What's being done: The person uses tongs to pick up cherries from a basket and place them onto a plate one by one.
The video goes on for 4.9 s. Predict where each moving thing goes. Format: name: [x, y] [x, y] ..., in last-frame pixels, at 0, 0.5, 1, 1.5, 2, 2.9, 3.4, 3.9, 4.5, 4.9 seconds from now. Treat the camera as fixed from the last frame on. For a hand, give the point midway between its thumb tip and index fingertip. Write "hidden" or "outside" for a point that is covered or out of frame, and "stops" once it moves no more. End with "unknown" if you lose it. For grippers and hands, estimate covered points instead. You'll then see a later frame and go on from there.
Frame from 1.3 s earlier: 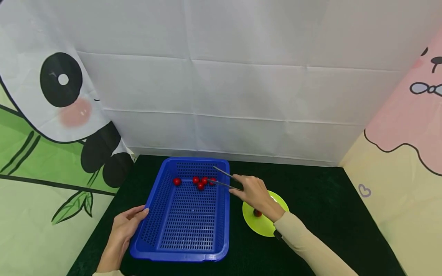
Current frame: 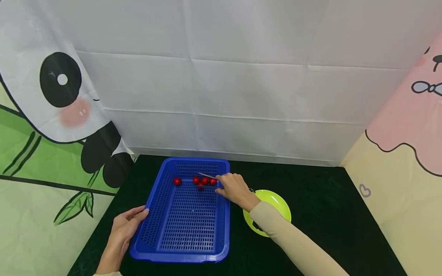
metal tongs: [218, 183] [212, 183] [210, 185] [210, 187] [211, 184] [220, 183] [227, 183] [242, 184] [257, 190] [265, 194]
dark red cherry: [201, 186] [201, 186] [201, 186] [201, 187] [200, 182] [203, 177] [209, 173] [225, 171] [240, 175] [249, 179]
right hand: [209, 183] [204, 184] [205, 189] [206, 189] [205, 186] [214, 183] [221, 183] [236, 185] [252, 191] [260, 196]

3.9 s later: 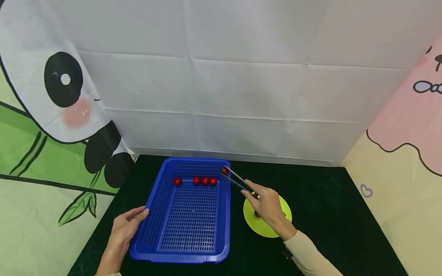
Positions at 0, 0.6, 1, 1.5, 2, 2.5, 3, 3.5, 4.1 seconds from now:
metal tongs: [242, 185] [257, 190] [265, 195] [276, 201] [281, 206] stops
dark red cherry: [225, 172] [241, 175] [250, 180] [260, 187] [266, 193] [267, 196] [269, 200] stops
right hand: [237, 186] [253, 192] [261, 197] [271, 204] [275, 209] [276, 209] [277, 211] [277, 211] [278, 207]

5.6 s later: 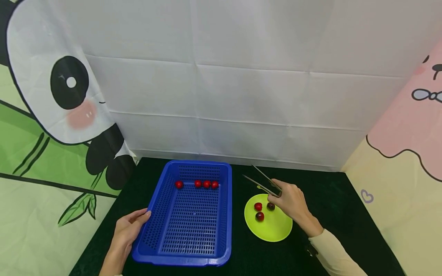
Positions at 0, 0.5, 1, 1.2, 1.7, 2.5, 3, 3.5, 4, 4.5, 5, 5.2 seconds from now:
metal tongs: [267, 185] [258, 183] [249, 181] [244, 181] [235, 181] [224, 183] stops
right hand: [264, 187] [254, 184] [245, 182] [240, 181] [231, 181] [218, 184] [215, 186] [215, 185] [213, 185] [214, 186] [216, 185] [217, 185]

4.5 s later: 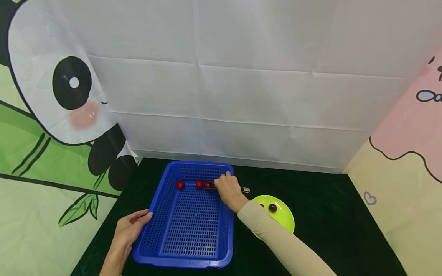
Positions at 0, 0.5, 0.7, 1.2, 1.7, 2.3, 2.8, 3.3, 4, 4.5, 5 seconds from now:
metal tongs: [220, 186] [223, 186] [224, 186] [226, 186] [228, 186] [230, 186] [235, 186] [243, 187] [259, 190] [269, 199] [279, 207]
red cherry: [213, 186] [215, 185] [216, 185] [213, 183] [213, 180] [214, 177] [220, 175] [228, 174] [244, 177] [255, 182] [264, 190]
right hand: [215, 187] [217, 186] [219, 186] [219, 186] [220, 185] [224, 187] [229, 188] [238, 190] [255, 196] [266, 203] [276, 212]

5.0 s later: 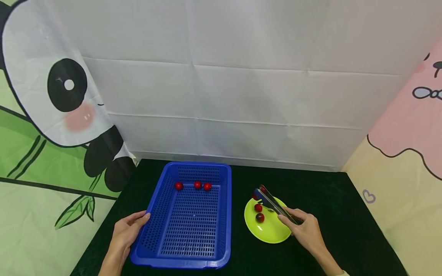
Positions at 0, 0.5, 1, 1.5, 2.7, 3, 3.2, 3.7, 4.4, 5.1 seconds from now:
metal tongs: [277, 206] [284, 215] [289, 222] [289, 224] [292, 225] [292, 225] [292, 225] [293, 222] [288, 211] [280, 202]
red cherry: [262, 190] [269, 200] [273, 208] [274, 212] [276, 212] [277, 213] [277, 214] [271, 221] stops
right hand: [274, 211] [280, 219] [284, 226] [285, 229] [288, 230] [288, 230] [288, 231] [288, 226] [287, 217] [276, 206]

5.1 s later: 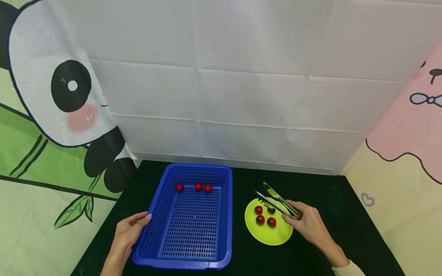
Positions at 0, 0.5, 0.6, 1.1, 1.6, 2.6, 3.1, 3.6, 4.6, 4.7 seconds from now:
metal tongs: [281, 204] [272, 196] [271, 195] [261, 189] [251, 185] [234, 183] [227, 184] [223, 185] [219, 188] [219, 188]
right hand: [277, 207] [268, 199] [266, 197] [257, 192] [248, 188] [228, 184] [220, 186] [215, 187] [214, 191] [213, 191]

